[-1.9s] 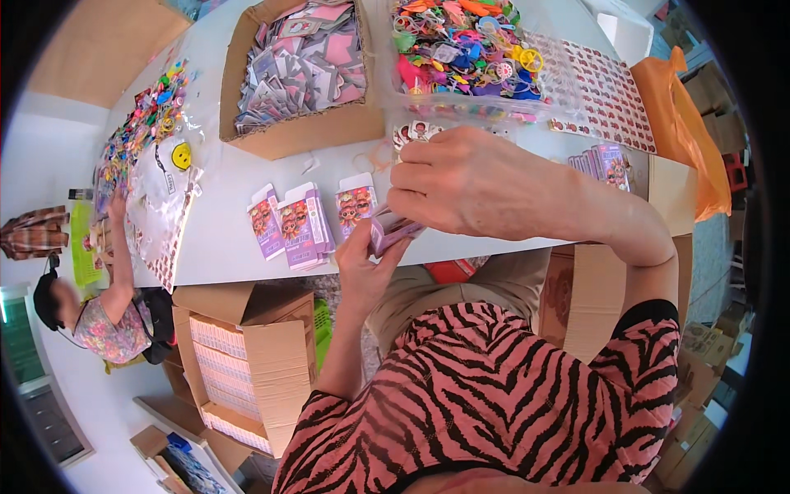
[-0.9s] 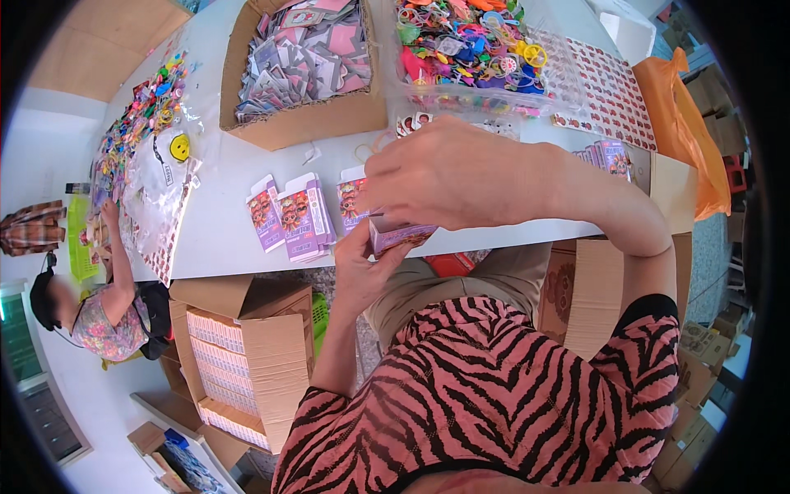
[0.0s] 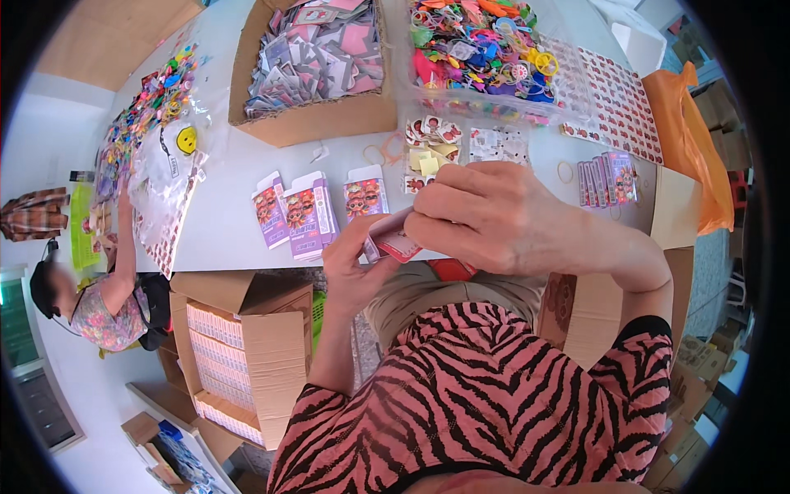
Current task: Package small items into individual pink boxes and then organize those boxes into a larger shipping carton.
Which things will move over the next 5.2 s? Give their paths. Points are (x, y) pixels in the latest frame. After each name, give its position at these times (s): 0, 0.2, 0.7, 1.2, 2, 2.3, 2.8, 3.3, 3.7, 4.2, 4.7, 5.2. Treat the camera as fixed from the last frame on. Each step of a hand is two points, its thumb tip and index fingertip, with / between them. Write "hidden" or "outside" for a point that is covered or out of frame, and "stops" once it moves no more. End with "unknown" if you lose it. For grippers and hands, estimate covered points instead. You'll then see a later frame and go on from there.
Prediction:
pink printed toy box: (395, 237) (387, 233) (348, 219) (407, 228) (428, 251) (440, 260) (418, 248) (422, 258) (419, 260) (433, 256) (436, 250) (424, 247)
small cartoon sticker: hidden hidden hidden hidden hidden hidden hidden hidden (446, 128) (482, 165) (457, 244) hidden
left hand: (405, 252)/(387, 219) (408, 254)/(391, 219) (369, 237)/(349, 214) (415, 251)/(401, 222) (430, 260)/(419, 232) (438, 265)/(431, 239) (423, 260)/(415, 236) (423, 260)/(417, 238) (423, 268)/(418, 245) (430, 259)/(425, 232) (433, 262)/(432, 230) (442, 261)/(431, 230)
right hand: (447, 243)/(429, 227) (442, 237)/(417, 214) (497, 154)/(485, 129) (480, 173)/(475, 155) (489, 158)/(495, 157) (491, 160)/(495, 158) (451, 143)/(444, 133) (454, 137)/(444, 131) (459, 134)/(451, 131) (497, 169)/(487, 155) (482, 250)/(482, 239) (452, 257)/(441, 237)

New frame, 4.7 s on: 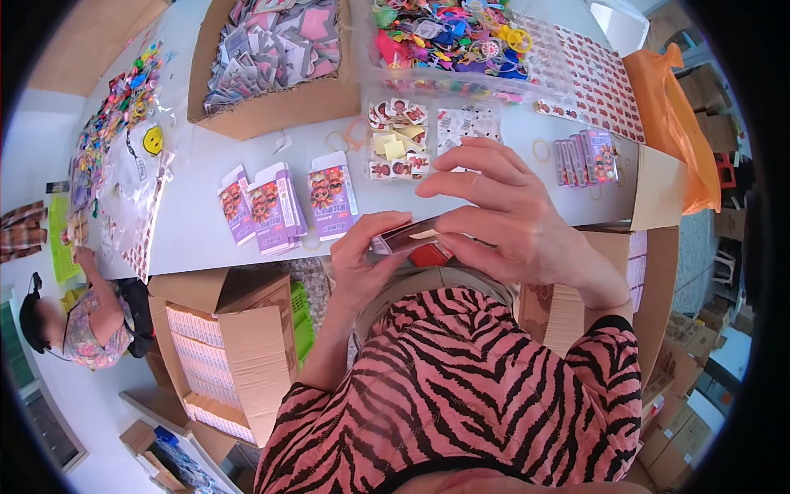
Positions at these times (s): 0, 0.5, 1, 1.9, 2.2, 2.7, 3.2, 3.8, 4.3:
pink printed toy box: (405, 237) (392, 235) (396, 229) (401, 265) (397, 273) (425, 283) (476, 315) (427, 246) (426, 229)
pale pink plastic trinket: hidden hidden hidden hidden hidden (473, 27) (478, 48) (465, 94) (439, 232)
left hand: (403, 250)/(400, 217) (412, 248)/(399, 217) (407, 247)/(394, 218) (411, 274)/(402, 256) (409, 281)/(398, 261) (441, 292)/(433, 268) (478, 324)/(480, 296) (432, 268)/(425, 239) (429, 250)/(423, 225)
right hand: (451, 240)/(450, 227) (420, 247)/(405, 227) (516, 108)/(510, 82) (461, 40)/(453, 36) (461, 17)/(459, 15) (478, 30)/(473, 26) (482, 47)/(482, 43) (473, 81)/(465, 77) (449, 226)/(435, 220)

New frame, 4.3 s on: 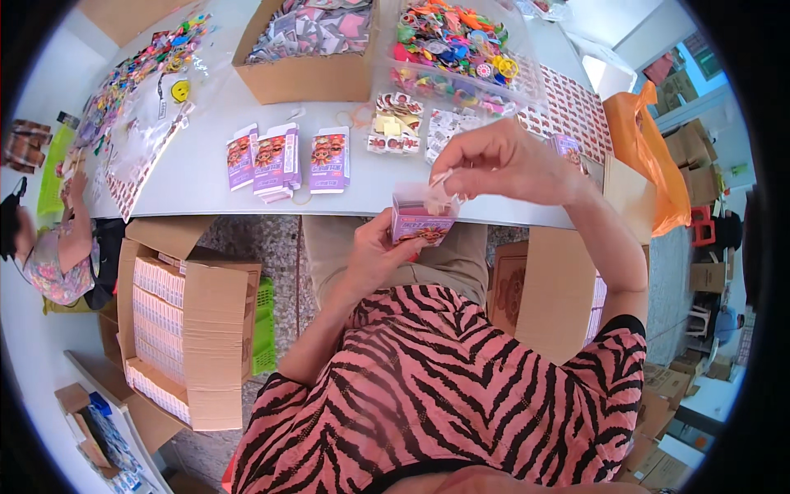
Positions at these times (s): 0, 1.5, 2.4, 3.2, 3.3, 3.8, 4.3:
pink printed toy box: (422, 219) (404, 208) (423, 208) (380, 193) (382, 189) (405, 193) (401, 206)
clear and green plastic trinket: hidden hidden hidden (500, 38) (499, 37) (482, 81) (454, 108)
left hand: (421, 241)/(419, 215) (403, 230)/(398, 201) (422, 221)/(420, 189) (388, 212)/(376, 183) (390, 210)/(380, 181) (404, 214)/(398, 182) (412, 228)/(414, 196)
right hand: (449, 189)/(436, 184) (419, 215)/(404, 201) (443, 176)/(440, 166) (497, 78)/(503, 65) (501, 75)/(503, 60) (498, 103)/(480, 65) (463, 190)/(435, 176)

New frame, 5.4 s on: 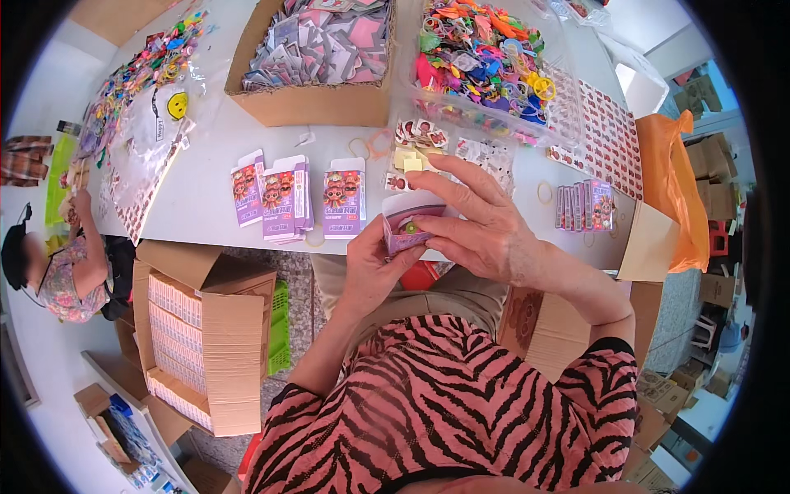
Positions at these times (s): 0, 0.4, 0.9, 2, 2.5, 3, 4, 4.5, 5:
pink printed toy box: (412, 230) (425, 222) (426, 244) (420, 308) (423, 301) stops
left hand: (421, 248)/(414, 211) (430, 250)/(415, 209) (425, 263)/(407, 224) (406, 306)/(406, 288) (411, 296)/(413, 282) (413, 294)/(414, 282) (410, 299)/(413, 287) (408, 303)/(410, 292) (412, 298)/(414, 282)
right hand: (438, 243)/(426, 227) (439, 237)/(438, 190) (439, 254)/(434, 223) (429, 304)/(418, 288) (438, 297)/(424, 288) (436, 293)/(425, 286) (441, 298)/(430, 284) (440, 307)/(425, 289) (440, 301)/(432, 278)

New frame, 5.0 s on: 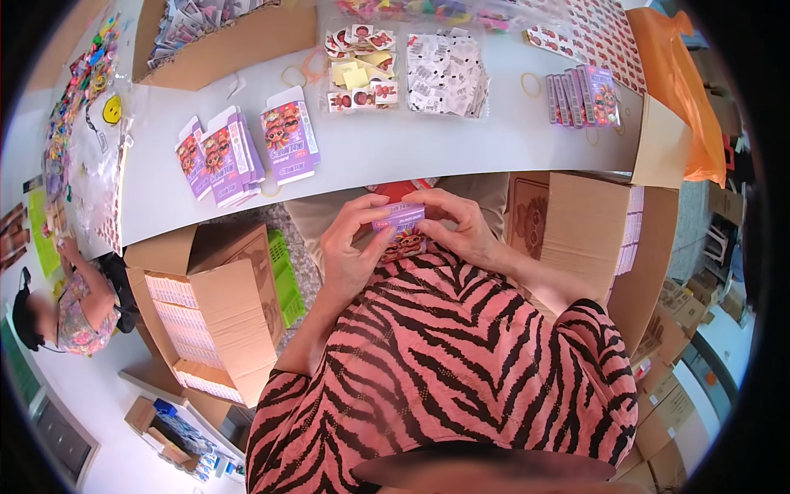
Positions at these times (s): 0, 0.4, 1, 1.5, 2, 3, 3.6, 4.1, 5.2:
pink printed toy box: (400, 228) (399, 229) (471, 177) (579, 85) (575, 89) (664, 216) (582, 291) (560, 263) (551, 256)
stack of pink toy boxes: (592, 95) (592, 95) (592, 95) (592, 95) (589, 109) (715, 244) (614, 299) (605, 276) (638, 290)
left hand: (388, 228)/(386, 210) (391, 228)/(385, 210) (426, 176)/(423, 144) (560, 87)/(528, 56) (580, 80)/(550, 72) (645, 182)/(644, 123) (530, 98)/(526, 60) (477, 92)/(472, 71) (484, 116)/(483, 102)
right hand: (421, 227)/(407, 202) (415, 223)/(410, 211) (482, 160)/(472, 124) (593, 67)/(587, 58) (591, 77)/(566, 80) (669, 222)/(672, 158) (577, 293)/(586, 276) (549, 266)/(574, 253) (555, 258)/(554, 258)

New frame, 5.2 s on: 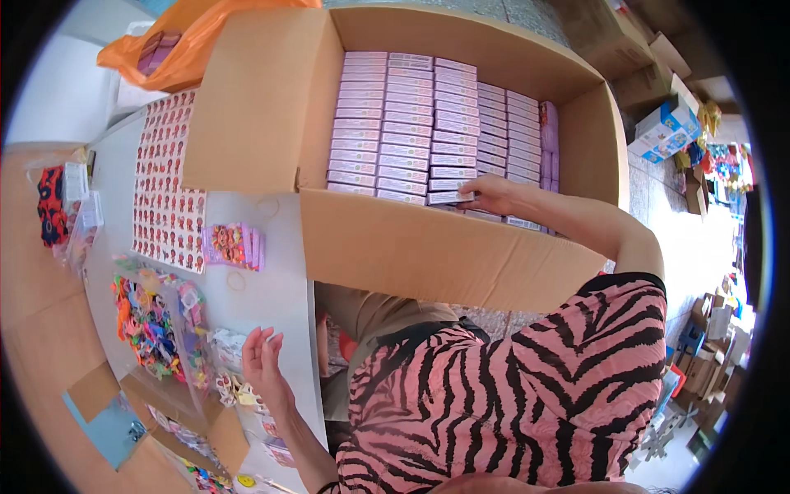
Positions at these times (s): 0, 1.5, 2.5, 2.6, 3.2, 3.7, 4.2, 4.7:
pink printed toy box: (451, 198) (487, 182) (456, 232) (443, 231) (431, 221) (443, 220) stops
stack of pink toy boxes: (451, 179) (451, 179) (446, 206) stops
pink printed toy box: (228, 243) (228, 243) (228, 243) (228, 243) (228, 243) (228, 243) (226, 247) (466, 141)
left hand: (262, 342)/(255, 330) (413, 200)/(413, 173) (433, 209)/(466, 192) (432, 208)/(464, 188) (434, 198)/(460, 179) (204, 242)/(183, 223) (252, 263)/(204, 231) (433, 204)/(458, 130)
right hand: (456, 189)/(457, 188) (505, 192)/(497, 177) (472, 247)/(464, 227) (460, 244)/(448, 221) (444, 231)/(443, 214) (459, 219)/(462, 217) (452, 178)/(454, 175) (464, 161)/(457, 134)

